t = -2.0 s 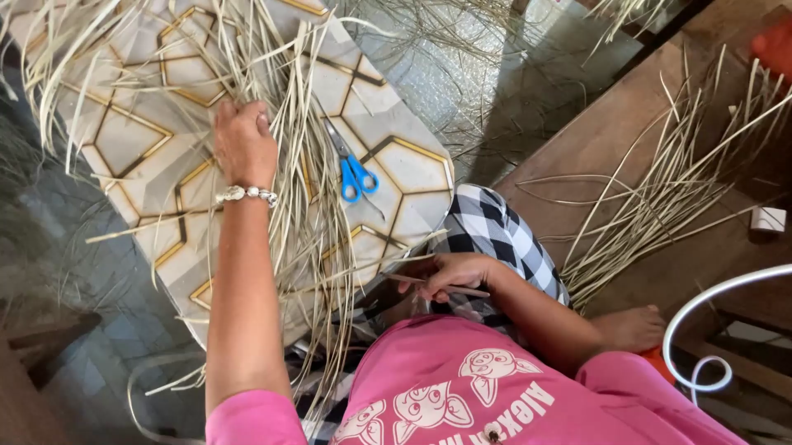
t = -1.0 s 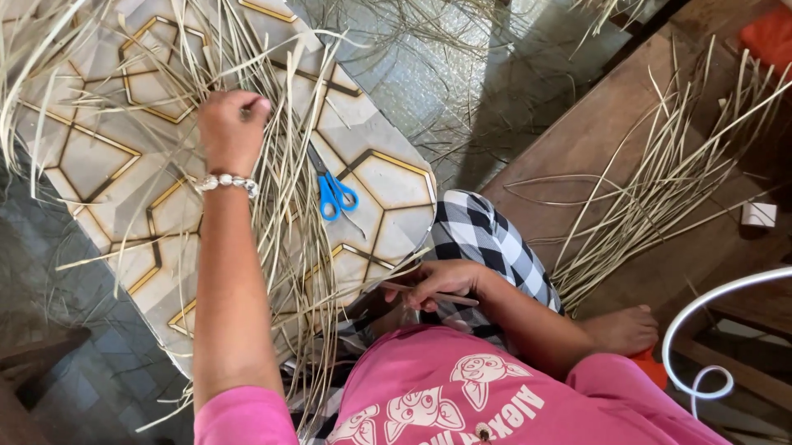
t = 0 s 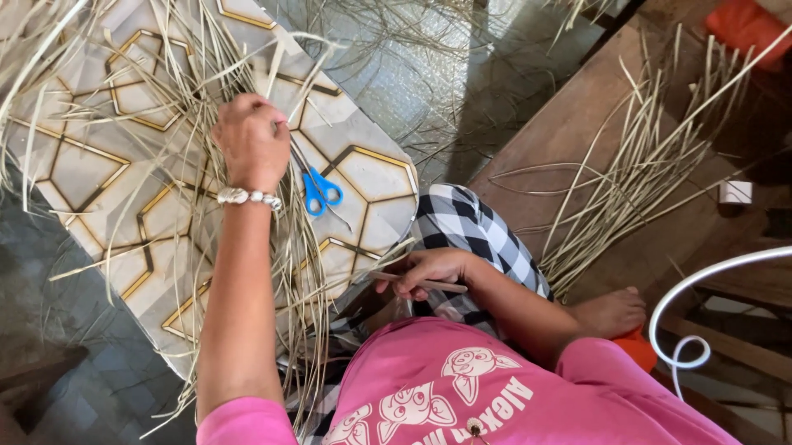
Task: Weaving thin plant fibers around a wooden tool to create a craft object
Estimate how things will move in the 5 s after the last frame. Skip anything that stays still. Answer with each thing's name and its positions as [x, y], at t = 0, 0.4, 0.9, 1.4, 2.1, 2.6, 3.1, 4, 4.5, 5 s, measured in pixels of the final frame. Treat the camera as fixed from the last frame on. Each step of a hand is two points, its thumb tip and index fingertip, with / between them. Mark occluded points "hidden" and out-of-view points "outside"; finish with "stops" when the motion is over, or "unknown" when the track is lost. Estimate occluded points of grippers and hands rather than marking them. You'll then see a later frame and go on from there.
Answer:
flat wooden scraper stick: [421, 282] [417, 305] [422, 317] [349, 243] [355, 238] [360, 222] [360, 220] [338, 256] [357, 274] [409, 202]
long pale plant fiber strip: [277, 77] [259, 127] [231, 218] [297, 264] [318, 278] [307, 274] [323, 256] [304, 269] [314, 261] [194, 274]
left hand: [281, 128]/[283, 125] [259, 145]/[256, 137] [234, 238]/[232, 228] [294, 274]/[296, 257] [313, 293]/[311, 297] [291, 287]/[289, 287] [321, 267]/[313, 264] [291, 241]/[293, 237] [280, 204]/[288, 203] [171, 207]/[161, 213]
right hand: [400, 292]/[379, 292] [410, 323]/[407, 330] [440, 361]/[436, 363] [300, 289]/[302, 268] [313, 283]/[324, 274] [310, 263]/[317, 248] [312, 260]/[323, 259] [303, 303]/[314, 296] [329, 325]/[336, 316] [362, 217]/[370, 197]

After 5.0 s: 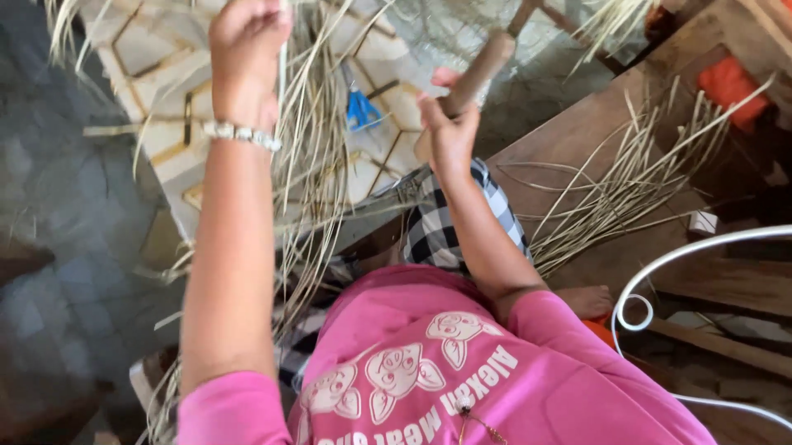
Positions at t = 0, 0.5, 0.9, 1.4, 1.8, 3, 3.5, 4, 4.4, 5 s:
flat wooden scraper stick: [468, 89] [345, 147] [434, 104] [426, 119] [482, 104] [550, 109] [444, 128] [407, 150] [359, 238] [342, 232]
long pale plant fiber strip: [282, 87] [322, 152] [372, 130] [355, 196] [328, 249] [396, 17] [283, 134] [295, 213] [361, 259] [335, 272]
left hand: [289, 14]/[283, 13] [328, 76]/[325, 128] [126, 237]/[129, 230] [269, 288]/[231, 232] [209, 306]/[212, 300] [242, 274]/[249, 265] unknown
right hand: [425, 95]/[436, 79] [315, 161]/[309, 162] [412, 90]/[407, 88] [436, 101]/[414, 128] [458, 128]/[460, 105] [537, 83]/[541, 88] [426, 121]/[419, 125] [377, 166]/[378, 160] [334, 298]/[333, 288] [319, 288]/[317, 271]

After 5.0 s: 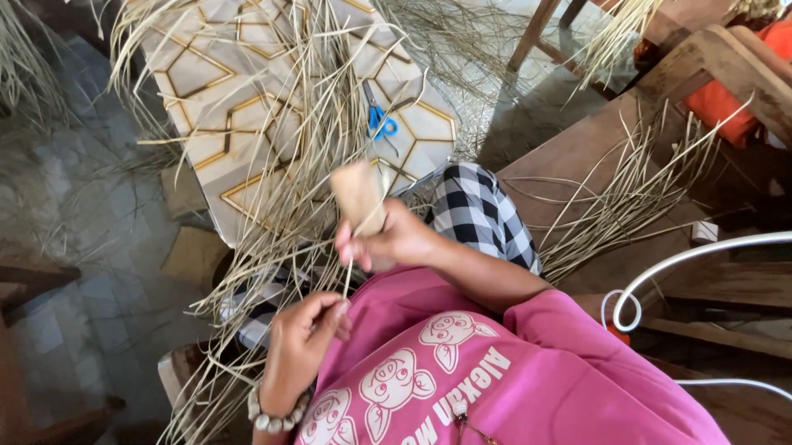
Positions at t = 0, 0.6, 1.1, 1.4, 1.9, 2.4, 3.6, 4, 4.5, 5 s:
flat wooden scraper stick: [363, 208] [439, 174] [340, 220] [394, 63] [471, 33] [325, 229] [385, 286] [329, 271] [399, 73] [387, 302]
long pale plant fiber strip: [355, 247] [312, 197] [383, 131] [349, 201] [335, 193] [309, 263] [301, 226] [361, 178] [392, 233] [359, 190]
left hand: [339, 311]/[346, 308] [303, 243]/[309, 239] [331, 233]/[326, 232] [337, 284]/[346, 283] [285, 343]/[290, 335] [302, 279]/[304, 280] [306, 283]/[313, 275] [327, 280]/[329, 281] [353, 333]/[361, 339] [321, 279]/[330, 267]
right hand: [342, 255]/[340, 243] [421, 158]/[394, 156] [314, 217]/[335, 208] [364, 81]/[381, 86] [437, 15]/[432, 40] [299, 258]/[288, 235] [333, 281]/[313, 261] [312, 275]/[325, 264] [384, 79]/[388, 91] [340, 296]/[319, 279]

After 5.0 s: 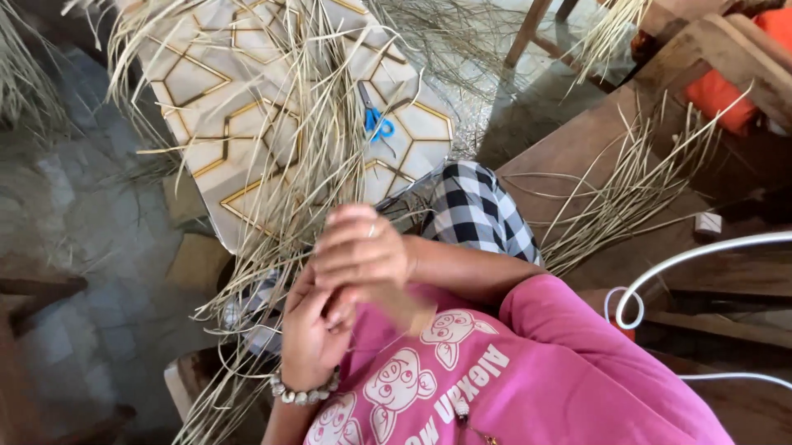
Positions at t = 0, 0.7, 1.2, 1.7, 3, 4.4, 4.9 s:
flat wooden scraper stick: [390, 299] [366, 275] [465, 129] [470, 161] [399, 149] [476, 102] [399, 181]
long pale plant fiber strip: [359, 188] [367, 173] [395, 227] [297, 206] [375, 223] [312, 256] [392, 201]
left hand: [324, 278]/[333, 266] [341, 279]/[342, 277] [356, 325]/[365, 319] [295, 271]/[291, 271] [372, 291]/[373, 296] [297, 303]/[307, 302] [400, 231]/[396, 228]
right hand: [343, 294]/[321, 278] [323, 274]/[332, 265] [432, 130]/[430, 137] [433, 159]/[426, 160] [368, 152]/[391, 159] [451, 99]/[442, 120] [387, 209]/[400, 219]

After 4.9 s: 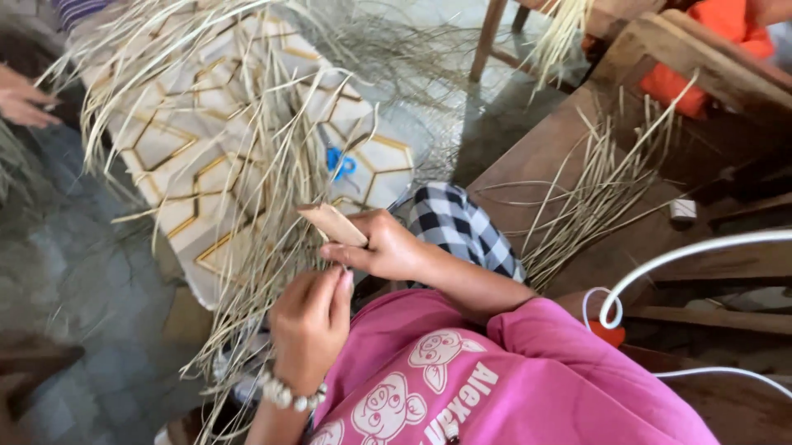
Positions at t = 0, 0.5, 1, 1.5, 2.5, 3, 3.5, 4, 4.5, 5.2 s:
flat wooden scraper stick: [337, 226] [422, 217] [407, 237] [471, 94] [536, 111] [452, 86] [288, 273] [328, 160] [411, 99] [295, 247]
long pale plant fiber strip: [332, 247] [378, 236] [357, 271] [341, 196] [491, 125] [382, 48] [281, 275] [319, 255] [209, 283] [299, 288]
left hand: [341, 276]/[339, 272] [333, 282]/[333, 269] [288, 306]/[294, 290] [165, 349]/[176, 342] [172, 363]/[190, 357] [249, 296]/[266, 280] [286, 276]/[290, 270] [323, 318]/[325, 307] [214, 321]/[238, 312] [301, 299]/[301, 296]
right hand: [328, 256]/[345, 261] [423, 260]/[425, 260] [416, 264]/[414, 263] [467, 122]/[475, 127] [528, 129]/[530, 133] [461, 101]/[464, 76] [286, 291]/[275, 269] [307, 162]/[325, 181] [383, 100]/[372, 97] [283, 269]/[307, 268]

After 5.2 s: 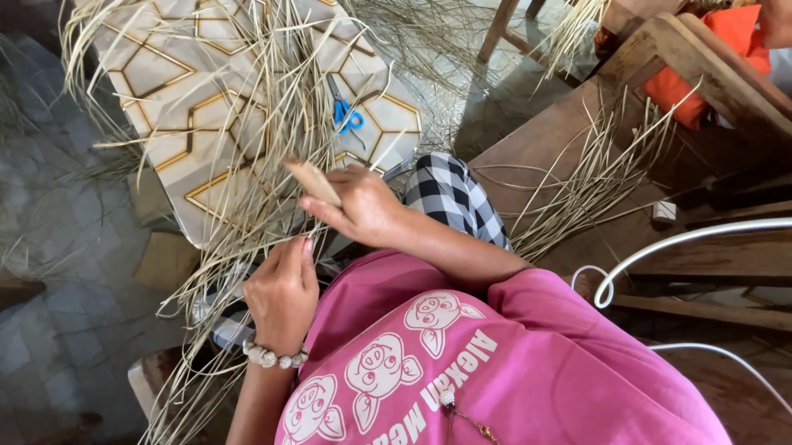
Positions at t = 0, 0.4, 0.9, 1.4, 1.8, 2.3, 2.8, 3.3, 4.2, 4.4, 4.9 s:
flat wooden scraper stick: [316, 185] [305, 199] [373, 99] [411, 110] [311, 235] [306, 188] [375, 113] [363, 286] [314, 239] [307, 239] [351, 82]
long pale plant fiber strip: [312, 230] [320, 239] [345, 215] [316, 208] [302, 249] [326, 253] [306, 213] [369, 185] [344, 173] [350, 173] [315, 232]
left hand: [310, 243]/[309, 241] [320, 252]/[324, 247] [316, 302]/[319, 288] [296, 273]/[300, 264] [308, 251]/[308, 258] [335, 280]/[326, 310] [271, 325]/[283, 337] [313, 279]/[326, 284] [309, 264]/[309, 282] [314, 266]/[313, 273] [260, 371]/[277, 349]
right hand: [304, 205]/[323, 211] [289, 213]/[309, 205] [361, 107]/[371, 86] [385, 120]/[378, 139] [294, 254]/[303, 237] [299, 210]/[318, 203] [357, 125]/[360, 106] [315, 287]/[314, 266] [298, 257]/[303, 240] [294, 252]/[276, 222] [338, 101]/[350, 123]

